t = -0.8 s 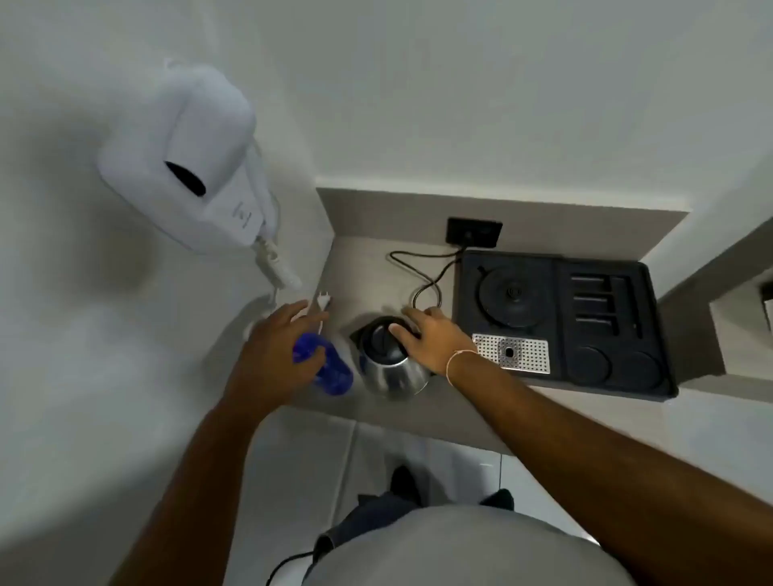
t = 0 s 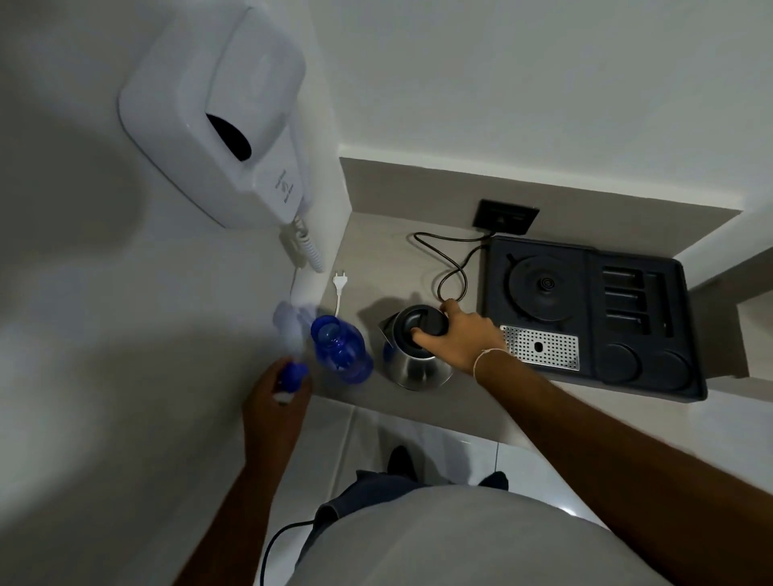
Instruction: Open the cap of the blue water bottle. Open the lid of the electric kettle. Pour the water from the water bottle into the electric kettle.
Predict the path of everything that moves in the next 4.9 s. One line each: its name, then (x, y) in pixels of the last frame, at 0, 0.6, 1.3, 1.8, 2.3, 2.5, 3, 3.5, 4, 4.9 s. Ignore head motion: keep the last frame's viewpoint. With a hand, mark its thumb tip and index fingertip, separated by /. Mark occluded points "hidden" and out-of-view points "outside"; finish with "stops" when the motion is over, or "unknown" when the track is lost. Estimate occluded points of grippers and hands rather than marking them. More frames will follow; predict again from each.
blue water bottle: (342, 350) (341, 353) (337, 341) (360, 365) (368, 373) (369, 375) (367, 378) (367, 377) (368, 377) (347, 354)
steel electric kettle with black lid: (417, 347) (414, 345) (422, 350) stops
left hand: (310, 381)/(299, 360) (353, 381)/(326, 360) (372, 359)/(332, 326) (377, 410)/(357, 352) (376, 418)/(354, 360) (376, 420)/(356, 362) (375, 420)/(354, 364) (378, 419)/(354, 362) (377, 416)/(351, 355) (382, 382)/(340, 333)
right hand: (409, 331)/(437, 323) (427, 325)/(449, 321) (450, 321)/(461, 333) stops

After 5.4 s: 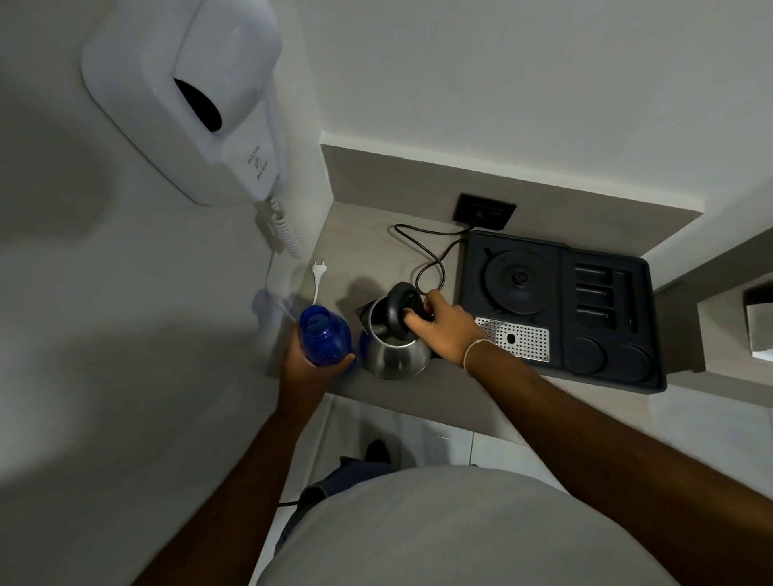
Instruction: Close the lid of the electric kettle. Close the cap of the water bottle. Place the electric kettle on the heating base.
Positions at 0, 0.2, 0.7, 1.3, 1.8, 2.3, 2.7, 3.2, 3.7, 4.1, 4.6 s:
blue bottle cap: hidden hidden (307, 368) (306, 324) (310, 322) (307, 319) (311, 314) stops
steel electric kettle with black lid: (395, 337) (394, 337) (391, 336) (392, 336) (394, 337) (393, 337) (393, 336) (402, 344) (500, 286) (554, 253) (547, 255)
left hand: (350, 365)/(322, 324) (351, 367)/(322, 337) (315, 378)/(304, 363) (326, 341)/(304, 308) (315, 337)/(316, 292) (325, 324)/(313, 296) (319, 332)/(353, 273) (402, 254)/(428, 193) (508, 165)/(500, 89) (544, 173)/(559, 107) (534, 186)/(547, 124)
right hand: (402, 313)/(420, 319) (397, 313)/(417, 315) (384, 317)/(415, 311) (386, 319)/(418, 311) (386, 320)/(419, 311) (386, 319)/(419, 311) (385, 318)/(418, 309) (438, 321)/(446, 350) (571, 261)/(586, 289) (613, 231)/(632, 250) (599, 231)/(617, 246)

